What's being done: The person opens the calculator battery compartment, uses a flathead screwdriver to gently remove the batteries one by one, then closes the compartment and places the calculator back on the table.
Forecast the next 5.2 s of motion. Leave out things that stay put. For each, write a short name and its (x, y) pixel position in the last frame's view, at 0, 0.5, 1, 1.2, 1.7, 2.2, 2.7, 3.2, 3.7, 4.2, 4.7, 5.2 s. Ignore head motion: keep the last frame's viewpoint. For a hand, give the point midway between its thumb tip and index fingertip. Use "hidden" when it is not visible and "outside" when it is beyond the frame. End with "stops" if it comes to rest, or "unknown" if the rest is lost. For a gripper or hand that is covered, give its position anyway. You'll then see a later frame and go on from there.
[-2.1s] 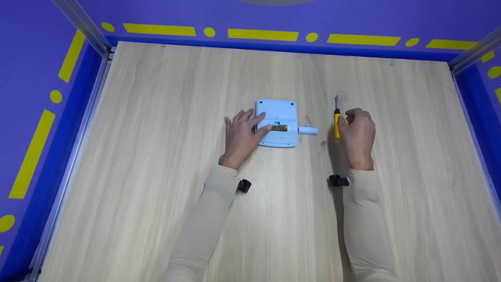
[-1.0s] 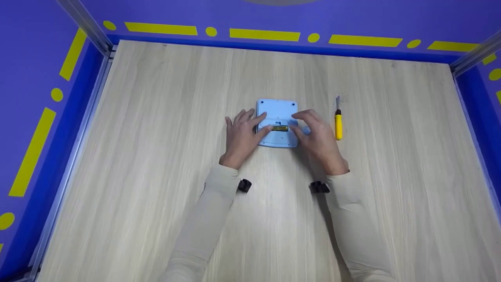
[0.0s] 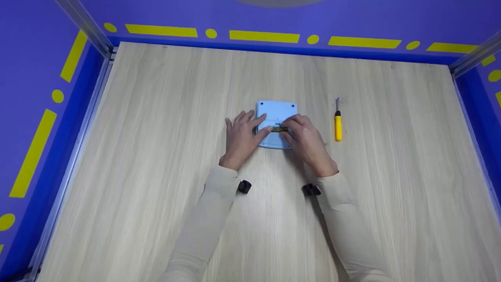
gold and black battery: (279, 129) (279, 129) (279, 130) (280, 129) (278, 129) (280, 130) (283, 129) (294, 118) (309, 109) stops
right hand: (284, 133) (284, 132) (284, 132) (283, 133) (284, 132) (287, 131) (288, 130) (298, 124) (312, 114) stops

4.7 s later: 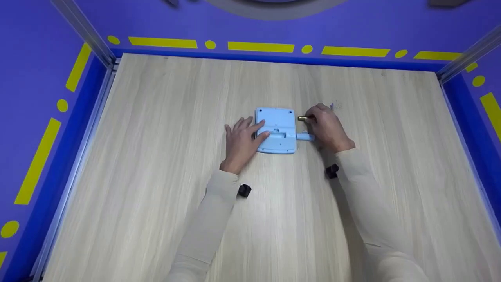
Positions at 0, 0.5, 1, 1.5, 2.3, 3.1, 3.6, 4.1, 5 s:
light blue battery cover: (305, 136) (305, 136) (305, 136) (305, 136) (304, 134) (304, 135) (305, 130) (291, 129) (276, 132)
right hand: (309, 122) (309, 123) (310, 122) (309, 130) (306, 137) (308, 133) (310, 127) (297, 126) (279, 133)

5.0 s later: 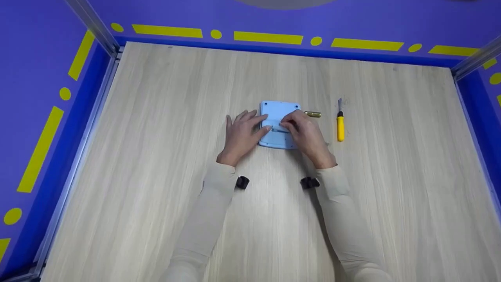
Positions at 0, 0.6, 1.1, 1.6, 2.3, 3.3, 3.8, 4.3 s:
right hand: (285, 127) (284, 127) (283, 127) (282, 126) (282, 126) (286, 125) (291, 124) (300, 122)

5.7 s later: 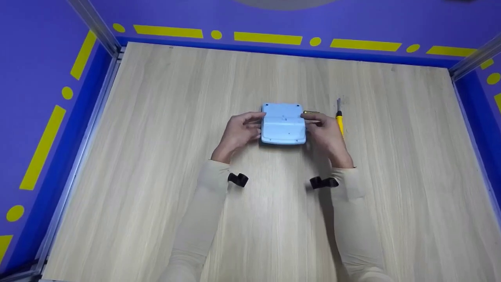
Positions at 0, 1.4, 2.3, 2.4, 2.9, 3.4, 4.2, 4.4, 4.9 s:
light blue calculator: (283, 124) (284, 109) (280, 109) (280, 110) (279, 113) (278, 117) stops
left hand: (265, 126) (265, 108) (260, 104) (259, 105) (260, 110) (259, 116) (258, 119) stops
right hand: (307, 124) (309, 112) (305, 110) (305, 109) (305, 111) (303, 114) stops

